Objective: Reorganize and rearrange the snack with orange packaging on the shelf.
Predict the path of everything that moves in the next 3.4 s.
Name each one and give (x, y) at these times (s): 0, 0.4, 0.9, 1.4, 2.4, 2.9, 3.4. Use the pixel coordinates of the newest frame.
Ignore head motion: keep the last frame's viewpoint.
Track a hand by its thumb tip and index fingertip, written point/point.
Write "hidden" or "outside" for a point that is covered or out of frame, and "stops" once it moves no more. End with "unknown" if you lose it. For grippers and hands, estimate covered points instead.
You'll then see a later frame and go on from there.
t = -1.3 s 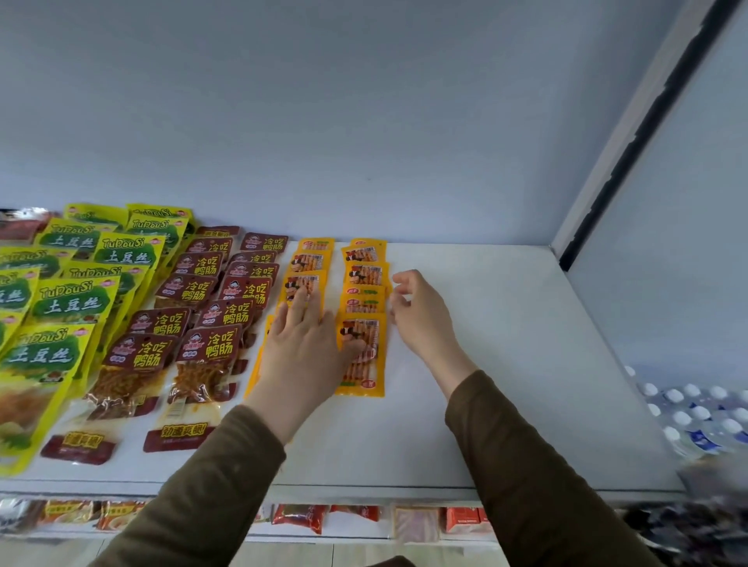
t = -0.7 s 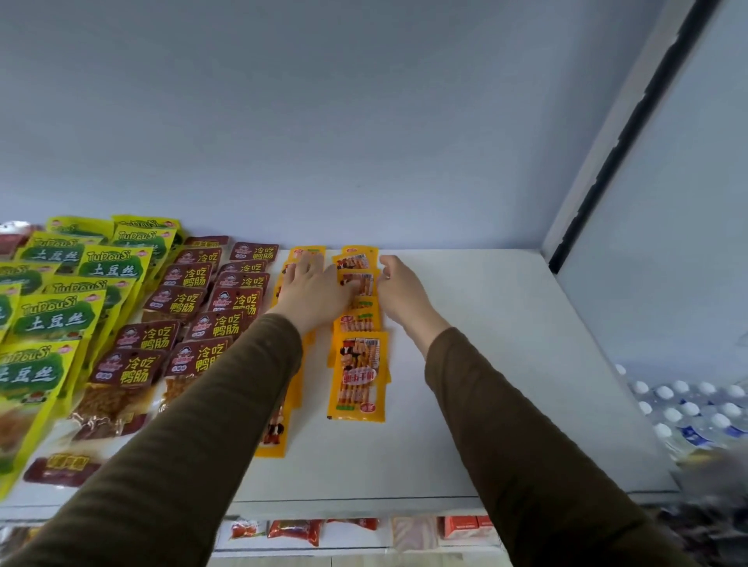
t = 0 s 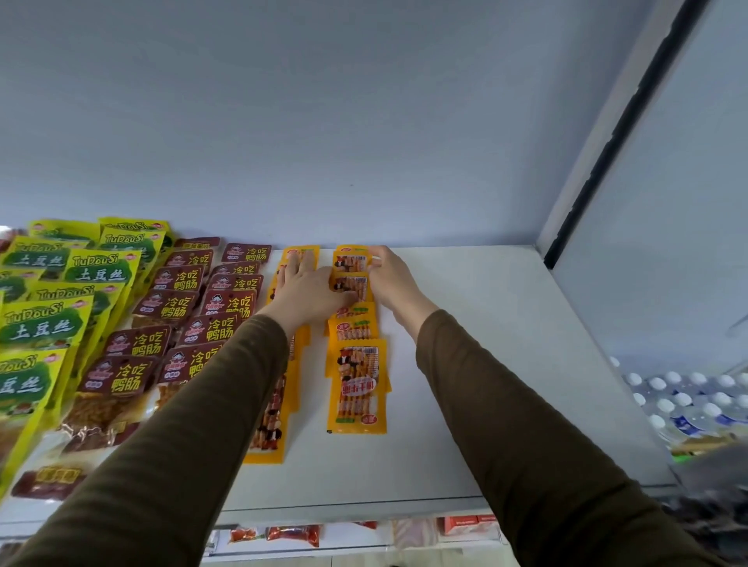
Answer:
orange snack packet: (358, 386) (358, 386) (358, 386) (355, 398) (345, 399) stops
left hand: (355, 291)/(333, 273) (323, 281)/(321, 274) (327, 318)/(322, 303) (389, 415)/(356, 342) (387, 326)/(363, 279) (381, 340)/(367, 295) (349, 411)/(345, 346)
right hand: (374, 263)/(369, 250) (383, 277)/(381, 259) (378, 303)/(374, 282) (392, 344)/(382, 320) (367, 260)/(374, 248) (359, 256)/(360, 245) (357, 308)/(349, 292)

